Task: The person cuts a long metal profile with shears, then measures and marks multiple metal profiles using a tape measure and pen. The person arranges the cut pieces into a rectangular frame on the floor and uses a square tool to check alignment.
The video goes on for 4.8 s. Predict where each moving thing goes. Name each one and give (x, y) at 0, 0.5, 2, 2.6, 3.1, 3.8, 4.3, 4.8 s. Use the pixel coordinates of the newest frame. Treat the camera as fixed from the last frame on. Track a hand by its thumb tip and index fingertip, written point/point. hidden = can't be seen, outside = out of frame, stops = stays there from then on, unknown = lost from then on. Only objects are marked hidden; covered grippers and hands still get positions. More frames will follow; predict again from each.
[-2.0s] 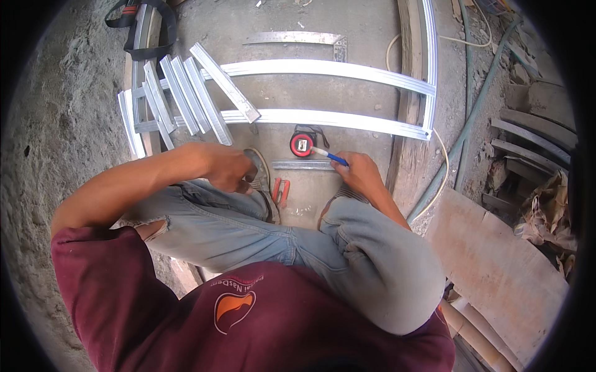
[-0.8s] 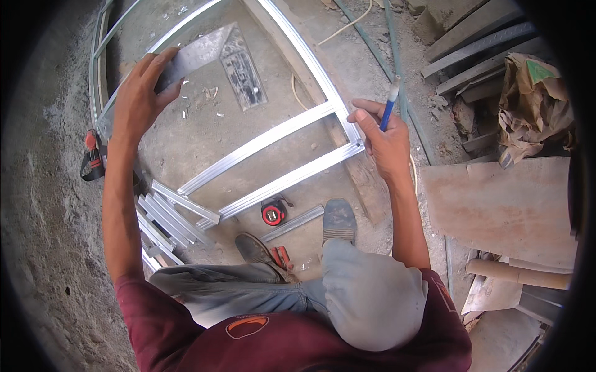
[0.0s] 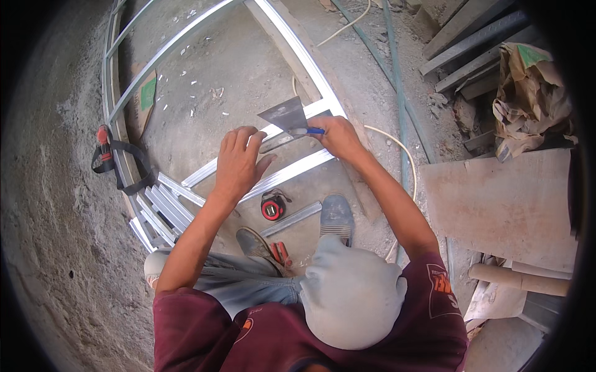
steel try square: (288, 116) (282, 105) (265, 105) (275, 114) (272, 106) stops
blue marker pen: (310, 131) (301, 128) (286, 115) (325, 89) (345, 105) (331, 126) stops
left hand: (272, 155)/(268, 138) (287, 143)/(278, 127) (283, 145)/(284, 140) stops
right hand: (310, 131)/(306, 126) (305, 132)/(302, 129) (301, 112)/(300, 108) (305, 113)/(305, 96) (326, 107)/(327, 117) (320, 126)/(319, 122) (320, 125)/(320, 122) (328, 123)/(326, 120)

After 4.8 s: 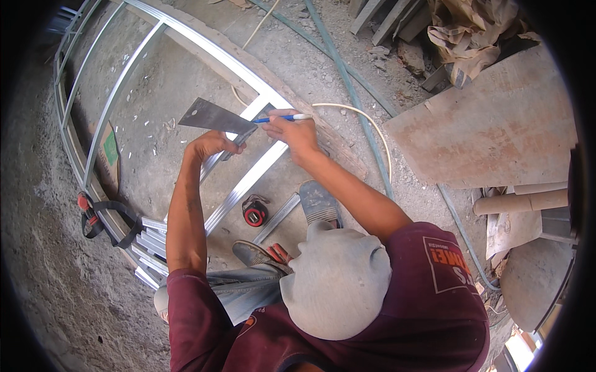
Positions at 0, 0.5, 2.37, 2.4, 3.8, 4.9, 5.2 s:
steel try square: (217, 118) (204, 110) (364, 146) stops
blue marker pen: (281, 118) (236, 106) (269, 194) stops
short metal profile: (159, 226) (159, 226) (198, 145) (204, 142) (211, 136) (227, 130) (225, 131)
left hand: (240, 153)/(242, 146) (242, 149)/(240, 136) (211, 140)/(211, 145) (219, 138)/(217, 142) (244, 136)/(235, 125) (247, 137)/(239, 127) (247, 138)/(239, 128)
right hand: (273, 116)/(271, 114) (221, 121)/(227, 111) (259, 179)/(257, 169) (258, 165)/(257, 158) (249, 131)/(244, 127) stops

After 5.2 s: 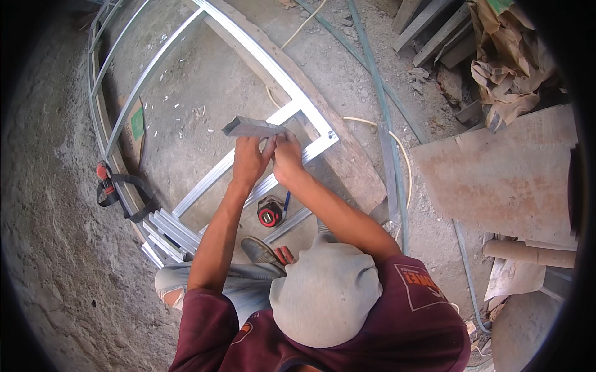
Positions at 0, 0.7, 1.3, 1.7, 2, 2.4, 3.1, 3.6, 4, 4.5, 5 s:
short metal profile: (253, 128) (246, 129) (258, 124) (258, 127) (259, 125) (261, 123) (269, 119) (279, 115) (279, 116) (260, 124) (257, 123)
right hand: (277, 134)/(274, 128) (277, 133)/(272, 129) (276, 135)/(272, 129) (276, 136)/(273, 129) (278, 142)/(279, 134) (317, 133)/(316, 116) (317, 117)/(313, 93) (296, 127)/(285, 115) (292, 124)/(278, 111) (334, 107)/(336, 98) (333, 114)/(335, 106)

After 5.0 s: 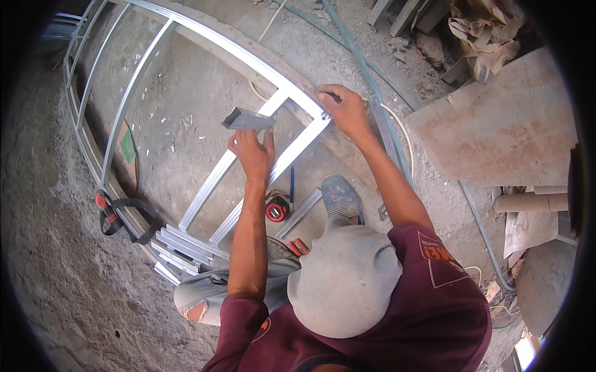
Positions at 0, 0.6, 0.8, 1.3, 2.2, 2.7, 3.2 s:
short metal profile: (248, 120) (249, 121) (251, 117) (245, 125) (96, 196) (165, 281) (173, 276)
left hand: (269, 132)/(257, 118) (270, 133)/(258, 119) (270, 132)/(259, 120) (270, 134)/(260, 120) (135, 208)/(128, 203) (187, 288)/(186, 285) (186, 285)/(188, 279)
right hand: (322, 96)/(321, 89) (325, 98)/(324, 92) (330, 99)/(329, 92) (310, 88)/(309, 80) (92, 177)/(99, 164) (107, 200)/(110, 190) (107, 205)/(110, 201)

